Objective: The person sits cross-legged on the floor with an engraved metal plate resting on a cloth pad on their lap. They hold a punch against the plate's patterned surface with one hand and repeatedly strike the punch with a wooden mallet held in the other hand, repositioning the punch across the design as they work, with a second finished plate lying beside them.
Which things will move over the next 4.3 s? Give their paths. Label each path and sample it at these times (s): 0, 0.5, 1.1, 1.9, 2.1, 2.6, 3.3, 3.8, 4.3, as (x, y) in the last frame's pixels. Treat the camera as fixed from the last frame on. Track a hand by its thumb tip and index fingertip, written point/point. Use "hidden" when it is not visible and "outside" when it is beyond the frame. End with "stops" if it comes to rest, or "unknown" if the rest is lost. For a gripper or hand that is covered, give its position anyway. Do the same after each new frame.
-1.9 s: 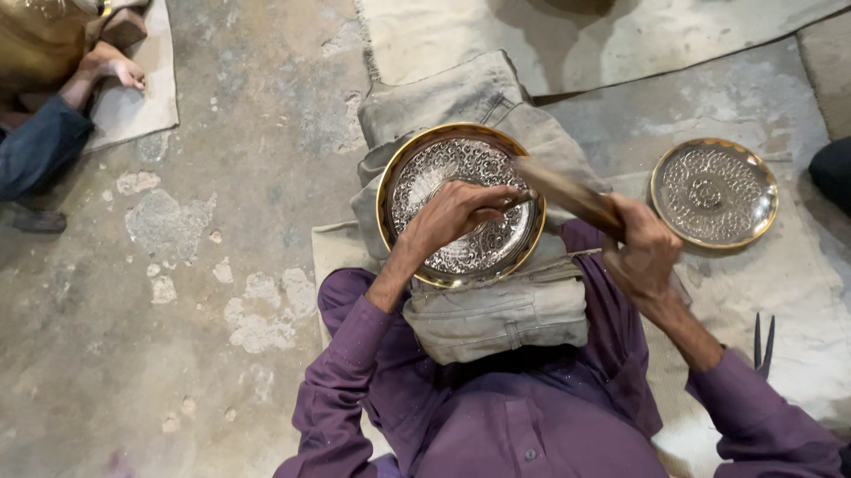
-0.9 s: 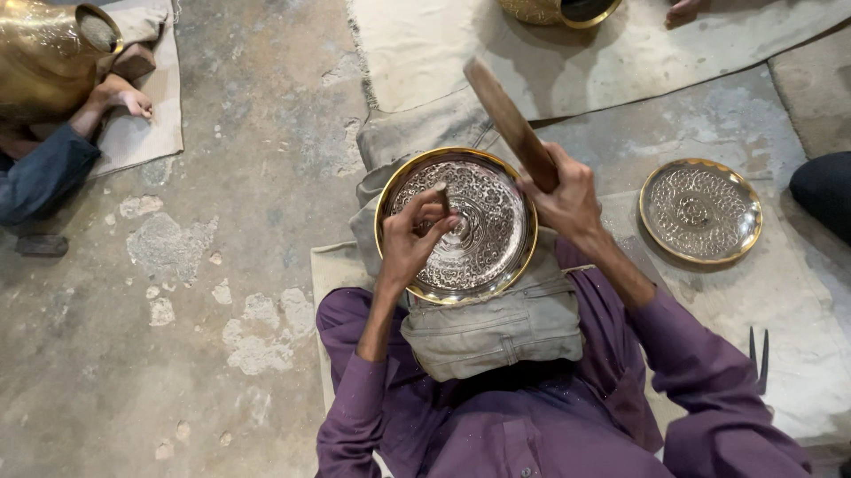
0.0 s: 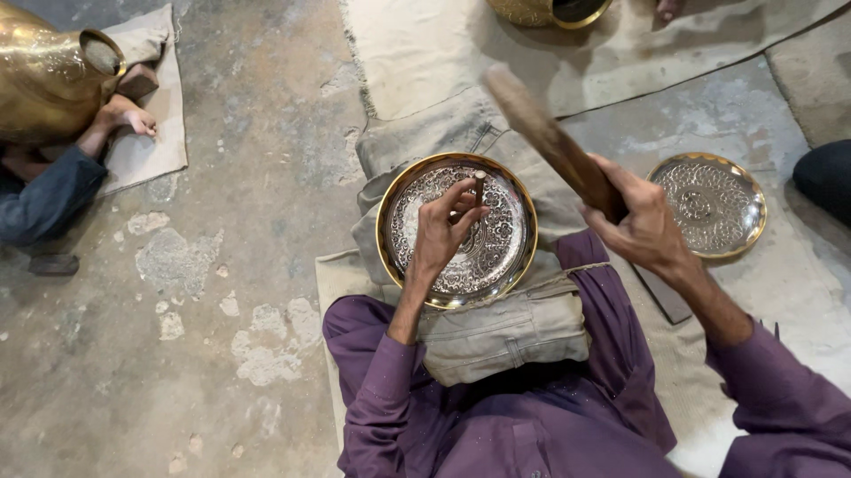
wooden stick mallet: (564, 153) (544, 162) (553, 163) (585, 171) (583, 170) (596, 180) (576, 196) (578, 199) (585, 205)
round-headed metal punch: (479, 189) (480, 190) (487, 192) (494, 195) (497, 197) (501, 200) (504, 203) (508, 208) (508, 213)
left hand: (487, 205)/(482, 180) (487, 205)/(483, 178) (490, 210)/(491, 185) (490, 215)/(493, 188) (490, 218)/(495, 188) (493, 220)/(500, 191) (494, 226)/(503, 201) (498, 229)/(507, 203) (496, 234)/(508, 206)
right hand: (585, 208)/(588, 152) (595, 184)/(568, 137) (602, 192)/(577, 144) (600, 199)/(595, 149) (604, 205)/(594, 160) (606, 212)/(599, 167) (609, 222)/(600, 184) (604, 226)/(598, 191) (598, 232)/(597, 200)

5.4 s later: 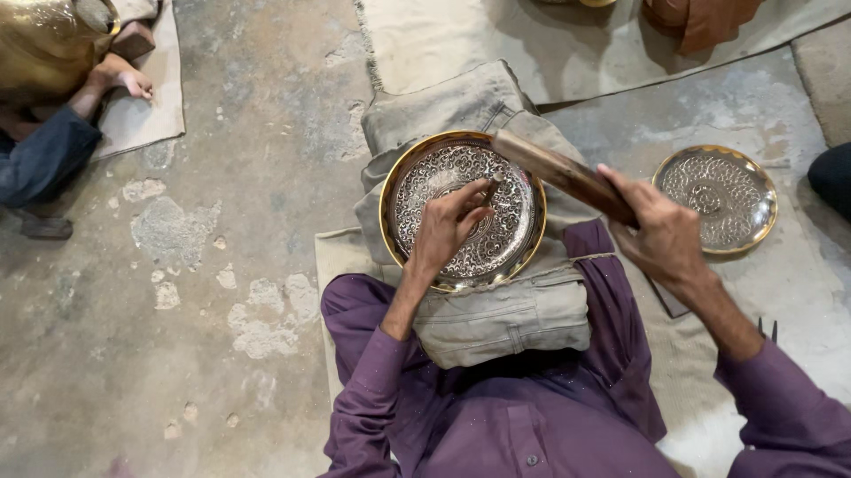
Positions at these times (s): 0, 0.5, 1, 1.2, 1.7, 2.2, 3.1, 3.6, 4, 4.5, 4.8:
wooden stick mallet: (578, 182) (570, 177) (571, 180) (568, 184) (568, 191) (569, 197) (612, 187) (575, 185) (530, 160) (583, 200) (560, 154)
round-headed metal punch: (489, 194) (486, 194) (487, 197) (488, 199) (491, 201) (495, 201) (504, 209) (469, 191) (449, 189) (477, 185) (480, 187)
left hand: (489, 209)/(490, 182) (487, 208)/(485, 183) (486, 207)/(489, 183) (486, 208)/(490, 184) (485, 213)/(490, 186) (486, 217)/(493, 191) (492, 227)/(503, 200) (474, 208)/(474, 181) (458, 208)/(450, 179) (489, 204)/(481, 179) (491, 204)/(481, 177)
right hand: (612, 214)/(608, 166) (606, 185)/(581, 151) (609, 187)/(581, 156) (610, 195)/(589, 156) (603, 205)/(587, 165) (601, 212)/(591, 177) (601, 220)/(607, 194) (580, 228)/(585, 199) (543, 201)/(552, 173) (527, 258)/(541, 243) (572, 232)/(579, 192)

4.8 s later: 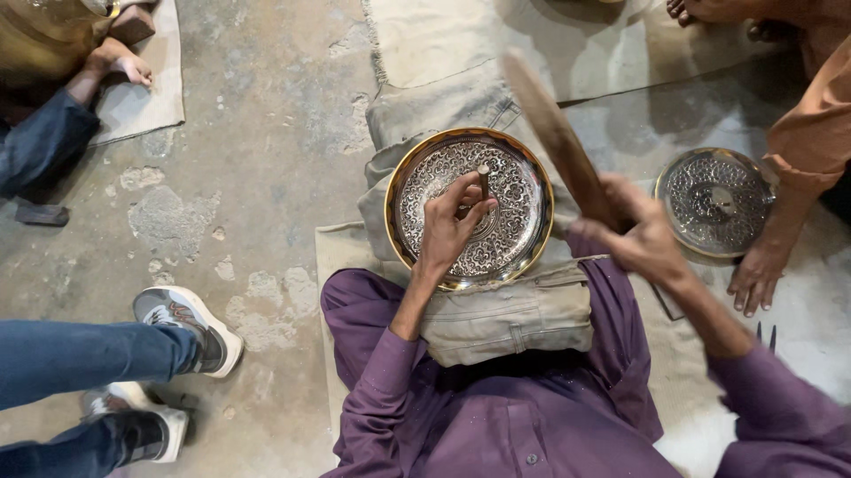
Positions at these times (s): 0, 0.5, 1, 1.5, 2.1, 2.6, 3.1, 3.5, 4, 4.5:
wooden stick mallet: (566, 153) (568, 161) (562, 153) (562, 159) (567, 174) (578, 185) (581, 192) (624, 176) (632, 178) (633, 189)
round-headed metal punch: (484, 185) (484, 187) (489, 185) (493, 187) (495, 191) (500, 194) (505, 198) (509, 198) (516, 201) (517, 205)
left hand: (495, 202)/(485, 174) (494, 202)/(485, 178) (495, 204)/(490, 176) (496, 205)/(492, 178) (497, 208)/(497, 183) (499, 211)/(502, 185) (499, 216)/(503, 188) (502, 218)/(507, 190) (506, 224)/(514, 195) (506, 227)/(515, 197)
right hand: (576, 232)/(584, 193) (607, 177)/(577, 131) (609, 174)/(582, 132) (614, 181)/(586, 138) (613, 189)/(586, 149) (621, 202)/(594, 156) (617, 208)/(603, 167) (619, 210)/(621, 170) (617, 223)/(621, 185) (618, 233)/(620, 204)

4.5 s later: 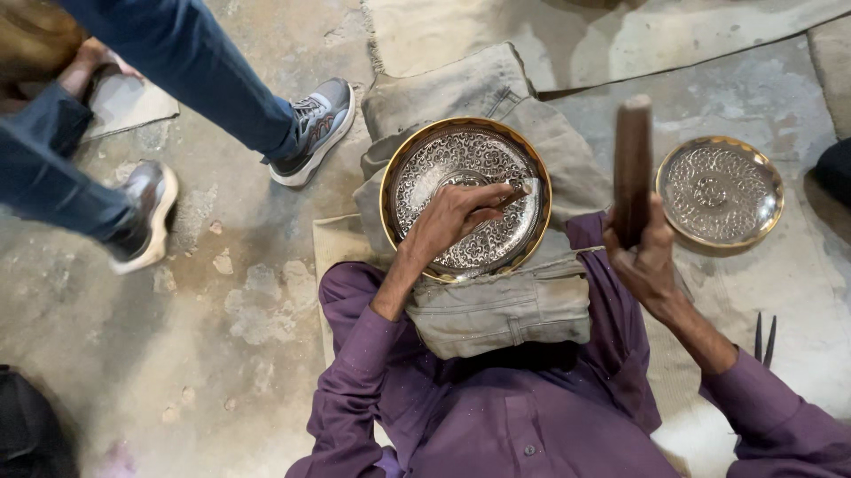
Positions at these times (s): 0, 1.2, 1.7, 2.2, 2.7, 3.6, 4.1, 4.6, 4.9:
wooden stick mallet: (632, 179) (551, 171) (547, 94) (584, 165) (591, 139) (592, 157) (593, 159) (595, 159) (619, 147)
round-headed metal punch: (515, 197) (445, 176) (464, 174) (493, 172) (493, 173) (501, 178) (505, 181) stops
left hand: (503, 218)/(513, 188) (457, 192)/(447, 165) (473, 194)/(465, 166) (499, 192)/(494, 161) (497, 192)/(493, 162) (499, 197)/(501, 168) stops
right hand: (616, 223)/(618, 194) (550, 218)/(562, 192) (529, 166)/(544, 146) (561, 243)/(569, 218) (625, 183)/(616, 132) (628, 178)/(612, 137) (628, 185)/(616, 144) (624, 187)/(610, 150) (620, 191)/(619, 150)

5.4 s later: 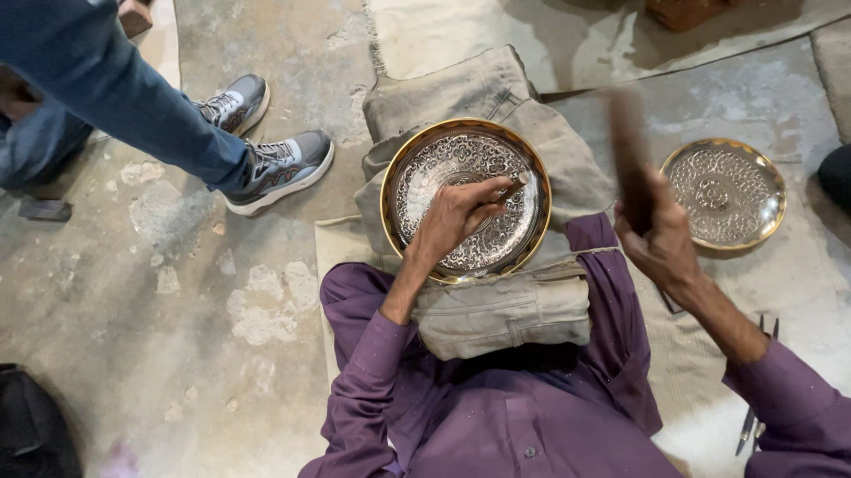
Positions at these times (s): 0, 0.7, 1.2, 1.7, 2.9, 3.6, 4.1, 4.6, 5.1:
wooden stick mallet: (632, 166) (630, 179) (642, 182) (628, 224) (663, 231) (536, 83) (522, 75) (549, 99) (635, 210)
round-headed metal punch: (512, 190) (511, 193) (514, 199) (517, 205) (310, 288) (360, 297) (351, 296) (362, 269) (528, 194)
left hand: (504, 210)/(509, 180) (503, 215)/(510, 184) (502, 218)/(514, 189) (502, 222)/(515, 196) (320, 280)/(323, 273) (371, 291)/(369, 283) (361, 286)/(362, 280) (379, 252)/(377, 242) (528, 218)/(523, 174)
right hand: (624, 205)/(625, 171) (624, 206)/(624, 173) (626, 221)/(629, 190) (622, 238)/(625, 207) (602, 263)/(612, 262) (545, 155)/(556, 136) (517, 130)/(528, 107) (553, 172)/(562, 148) (625, 274)/(646, 231)

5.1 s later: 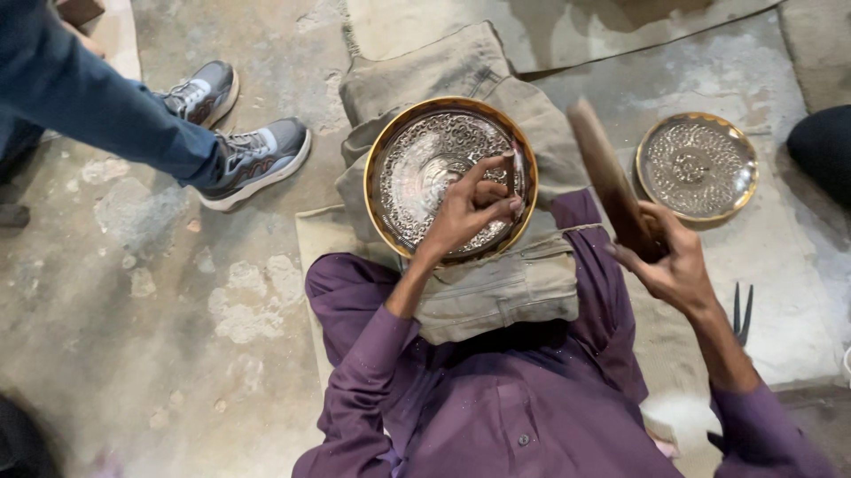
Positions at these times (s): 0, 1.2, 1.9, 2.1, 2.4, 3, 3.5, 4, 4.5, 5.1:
wooden stick mallet: (616, 189) (632, 204) (652, 205) (652, 209) (659, 217) (650, 212) (526, 349) (556, 349) stops
round-headed metal punch: (511, 177) (539, 199) (540, 204) (540, 204) (539, 205) (537, 203) (498, 185) (489, 209) (492, 214) (493, 218)
dark flat-tipped metal chisel: (724, 387) (724, 387) (724, 387) (724, 387) (724, 387) (724, 387) (724, 387) (724, 387) (713, 368) (610, 195)
left hand: (512, 201)/(506, 157) (530, 219)/(547, 185) (529, 223)/(542, 192) (529, 223)/(543, 194) (528, 223)/(542, 193) (527, 222)/(541, 191) (501, 208)/(501, 177) (488, 230)/(488, 197) (488, 235)/(491, 203) (495, 241)/(495, 207)
right hand: (608, 252)/(627, 208) (660, 247)/(659, 193) (680, 238)/(665, 189) (684, 242)/(666, 192) (684, 245)/(669, 193) (681, 251)/(669, 198) (583, 370)/(545, 330) (708, 380)/(714, 388) (701, 359)/(718, 362) (599, 211)/(585, 196)

